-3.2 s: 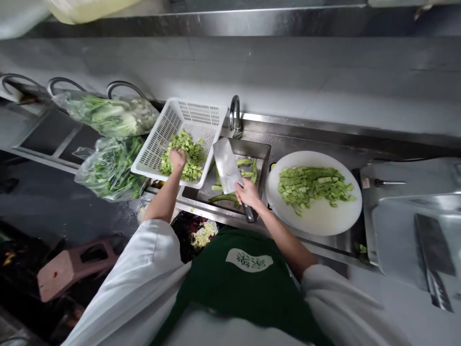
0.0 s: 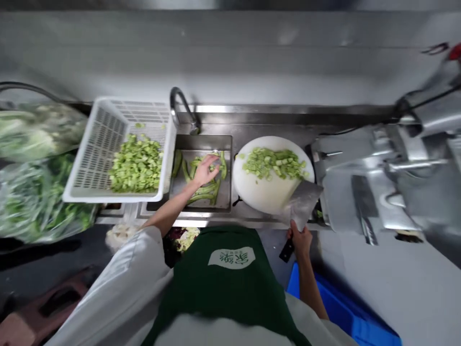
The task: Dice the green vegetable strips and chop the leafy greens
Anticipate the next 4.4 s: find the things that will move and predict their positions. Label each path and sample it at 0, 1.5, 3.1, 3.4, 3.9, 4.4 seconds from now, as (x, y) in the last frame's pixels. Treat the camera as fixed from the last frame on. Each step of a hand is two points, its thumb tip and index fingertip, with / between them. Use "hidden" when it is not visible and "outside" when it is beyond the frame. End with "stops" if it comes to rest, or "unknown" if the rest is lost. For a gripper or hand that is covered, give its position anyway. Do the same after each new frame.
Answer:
steel cleaver with black handle: (302, 207) (281, 197) hidden (239, 175) (253, 187) (256, 191)
left hand: (220, 168)/(221, 158) (287, 188)/(290, 177) (145, 170)/(136, 163) (140, 173)/(137, 168) unknown
right hand: (297, 222)/(302, 231) (273, 207)/(274, 211) unknown

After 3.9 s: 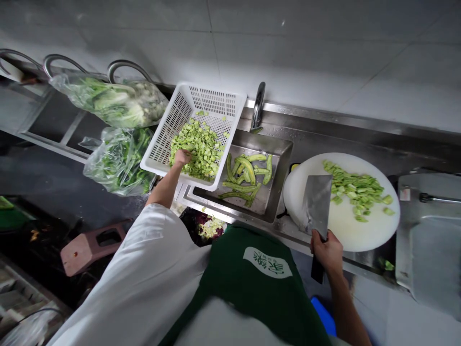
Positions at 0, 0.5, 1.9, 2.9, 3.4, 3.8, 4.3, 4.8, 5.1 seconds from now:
steel cleaver with black handle: (318, 208) (318, 213) (316, 215) (310, 217) (420, 244) (391, 218) (387, 231) (360, 230) (364, 231)
heap of diced green vegetable: (357, 190) (357, 190) (357, 190) (357, 190) (357, 190) (369, 192) (361, 192) (363, 194) (369, 197)
right hand: (312, 228)/(316, 238) (315, 237)/(319, 246) (329, 245)/(329, 247) (327, 249)/(326, 251) (410, 271)/(408, 274) (391, 242)/(385, 236) (381, 247)/(382, 256) (351, 238)/(349, 244) (356, 241)/(350, 244)

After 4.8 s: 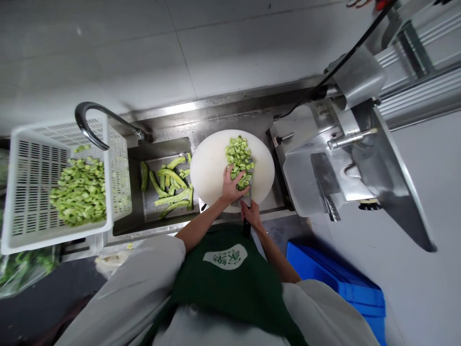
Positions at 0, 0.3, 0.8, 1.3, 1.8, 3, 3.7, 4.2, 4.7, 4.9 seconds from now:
steel cleaver with black handle: (246, 190) (245, 190) (158, 194) (79, 206) (247, 193) (245, 166) (191, 177) (133, 189) (270, 204) (273, 195)
heap of diced green vegetable: (240, 161) (241, 162) (144, 171) (69, 199) hidden hidden hidden hidden hidden hidden
small heap of diced green vegetable: hidden hidden (236, 154) (236, 154) (236, 154) (245, 160) (124, 182) (28, 204) hidden hidden
left hand: (250, 187)/(245, 172) (250, 189)/(245, 172) (151, 188)/(131, 174) (52, 210)/(54, 207) (190, 183)/(189, 167) (252, 173)/(250, 158) (138, 182)/(125, 170) unknown
right hand: (241, 201)/(244, 205) (240, 202)/(242, 206) (156, 209)/(166, 210) (98, 214)/(103, 217) (242, 208)/(251, 214) (240, 183)/(243, 189) unknown

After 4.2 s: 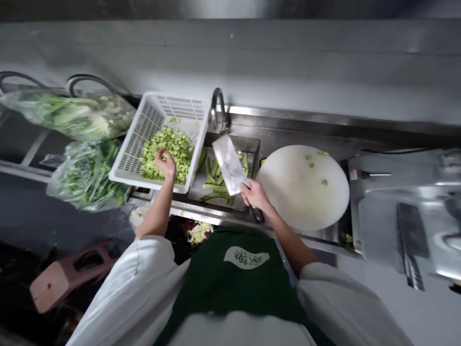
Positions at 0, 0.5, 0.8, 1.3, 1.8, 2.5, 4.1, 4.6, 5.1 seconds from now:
steel cleaver with black handle: (231, 167) (344, 234) (347, 227) (306, 186) (253, 169) (301, 194) stops
right hand: (240, 184)/(243, 190) (337, 250)/(334, 262) (342, 240)/(337, 250) (299, 204)/(300, 207) (253, 191)/(255, 197) (301, 213)/(301, 216) stops

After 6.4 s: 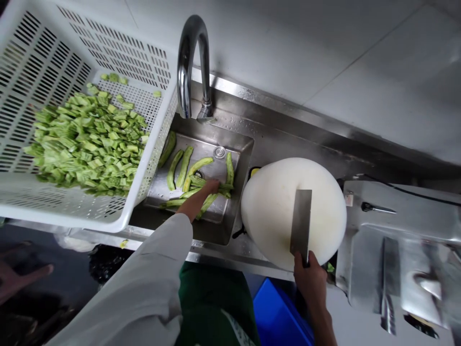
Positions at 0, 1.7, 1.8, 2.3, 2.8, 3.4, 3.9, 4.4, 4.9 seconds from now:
steel cleaver with black handle: (301, 225) (300, 224) (301, 222) (339, 236) (345, 236) (336, 253) (309, 247) (289, 232) (280, 224)
bunch of green vegetable strips: (202, 192) (205, 202) (207, 190) (300, 201) (297, 205) (309, 202) stops
long green vegetable strip: hidden hidden hidden hidden (286, 203) (271, 237) (282, 226) (280, 229) (277, 227)
left hand: (223, 189)/(222, 184) (218, 204)/(214, 196) (213, 204)/(210, 195) (327, 178)/(312, 179) (295, 194)/(283, 187) (289, 282)/(256, 259) (304, 267)/(302, 256) (263, 218)/(260, 218) (269, 212)/(269, 212)
right hand: (297, 253)/(300, 260) (298, 251)/(296, 252) (299, 251)/(296, 250) (340, 266)/(334, 265) (349, 267)/(340, 261) (351, 300)/(339, 292) (321, 278)/(315, 271) (313, 267)/(304, 252) (304, 257)/(294, 245)

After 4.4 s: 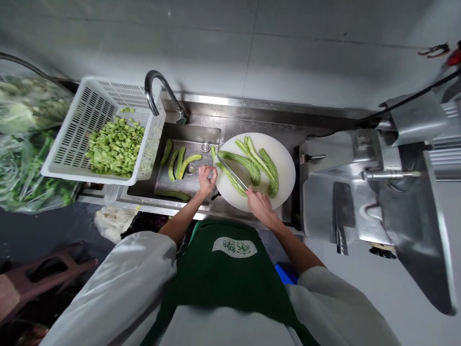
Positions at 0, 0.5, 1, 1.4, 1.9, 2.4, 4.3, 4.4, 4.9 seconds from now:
steel cleaver with black handle: (234, 176) (229, 173) (244, 188) (262, 207) (269, 218) (271, 218) (236, 198) (237, 198) (254, 191)
left hand: (217, 171)/(216, 172) (225, 170)/(225, 169) (225, 169)/(222, 169) (224, 170)/(223, 169) (237, 187)/(235, 185) (234, 192)/(232, 188) unknown
right hand: (250, 194)/(249, 190) (245, 190)/(242, 187) (259, 205)/(261, 207) (281, 227)/(283, 226) (289, 244)/(291, 246) (290, 241)/(292, 244) (252, 216)/(254, 216) (252, 217)/(253, 217) (265, 209)/(267, 211)

